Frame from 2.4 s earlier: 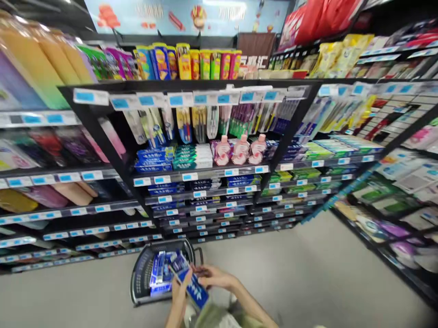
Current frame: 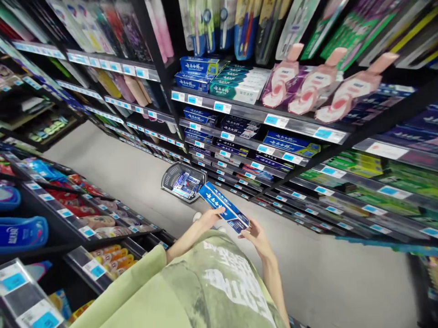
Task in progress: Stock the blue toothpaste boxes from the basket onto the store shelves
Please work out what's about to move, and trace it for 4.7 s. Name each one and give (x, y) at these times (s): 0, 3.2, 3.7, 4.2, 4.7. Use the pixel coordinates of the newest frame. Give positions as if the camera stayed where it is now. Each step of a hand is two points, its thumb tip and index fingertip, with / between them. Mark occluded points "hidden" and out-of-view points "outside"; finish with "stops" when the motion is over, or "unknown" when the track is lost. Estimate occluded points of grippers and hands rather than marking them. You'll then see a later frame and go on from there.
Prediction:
blue toothpaste box: (224, 208) (194, 133) stops
left hand: (226, 209)/(226, 207) (203, 136)/(202, 130) (202, 138)/(201, 131) (202, 143)/(199, 136) (184, 194)/(184, 196)

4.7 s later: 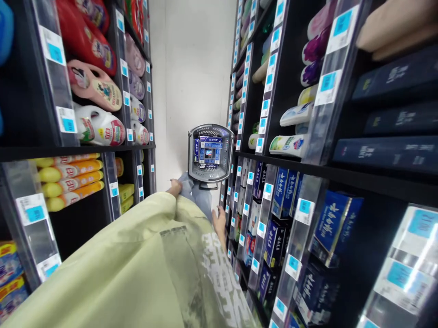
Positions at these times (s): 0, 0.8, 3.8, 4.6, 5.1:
blue toothpaste box: (211, 144) (218, 142) hidden outside outside
left hand: (192, 190)/(191, 187) (205, 152)/(208, 148) unknown
right hand: (216, 209)/(217, 208) (202, 205)/(204, 198) (193, 327)/(227, 324) outside outside

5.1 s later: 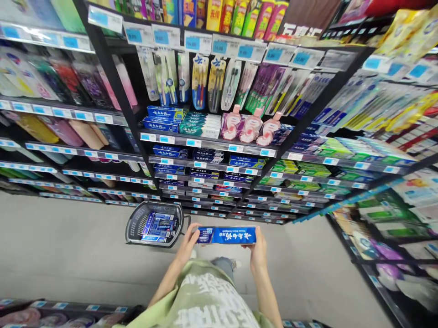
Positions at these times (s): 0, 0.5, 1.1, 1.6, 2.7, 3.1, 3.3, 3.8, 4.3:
blue toothpaste box: (226, 236) (218, 239) (210, 231) (219, 252) (213, 229) (223, 224) (222, 226) (205, 224) (199, 221)
left hand: (199, 229)/(202, 228) (219, 249)/(219, 234) (205, 233)/(200, 218) (222, 260)/(229, 253) (203, 225)/(202, 222) (202, 219)/(192, 209) (213, 238)/(216, 218) (199, 225)/(210, 219) (203, 229)/(214, 222)
right hand: (258, 226)/(250, 231) (238, 233)/(234, 224) (234, 228)/(231, 226) (230, 228)/(224, 231) (231, 229)/(228, 231) (235, 223)/(234, 226) (229, 224)/(231, 225) (215, 237)/(220, 230) (210, 233)/(214, 227)

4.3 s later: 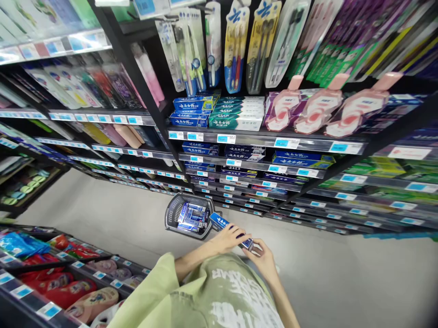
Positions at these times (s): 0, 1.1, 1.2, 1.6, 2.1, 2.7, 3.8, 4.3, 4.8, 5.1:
blue toothpaste box: (231, 231) (234, 230) (235, 232) (248, 235) (240, 228) (245, 232) (244, 242) (245, 245) (239, 239) (247, 207)
left hand: (236, 241)/(250, 236) (239, 243)/(255, 238) (239, 244)/(254, 235) (232, 233)/(233, 216) (227, 227)/(228, 212) (230, 227)/(229, 211) (226, 237)/(226, 221) (227, 239)/(227, 224) (224, 227)/(226, 213) (222, 187)/(218, 171)
right hand: (244, 250)/(249, 242) (244, 245)/(247, 238) (250, 242)/(251, 239) (275, 241)/(265, 245) (274, 237)/(262, 239) (281, 240)/(263, 239) (263, 247)/(261, 247) (265, 251)/(263, 249) unknown

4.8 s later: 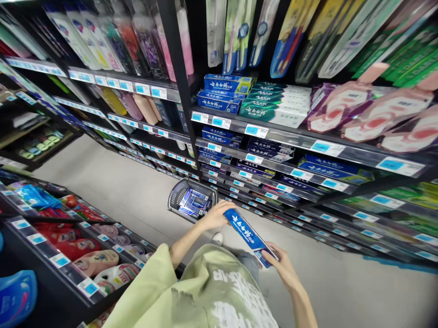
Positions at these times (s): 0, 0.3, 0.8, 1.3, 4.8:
blue toothpaste box: (249, 237) (259, 206) (247, 172) (225, 144) (217, 135)
left hand: (234, 222)/(239, 208) (239, 181)/(239, 163) (235, 151)/(235, 140) (229, 154)/(235, 141) (206, 239)/(212, 234)

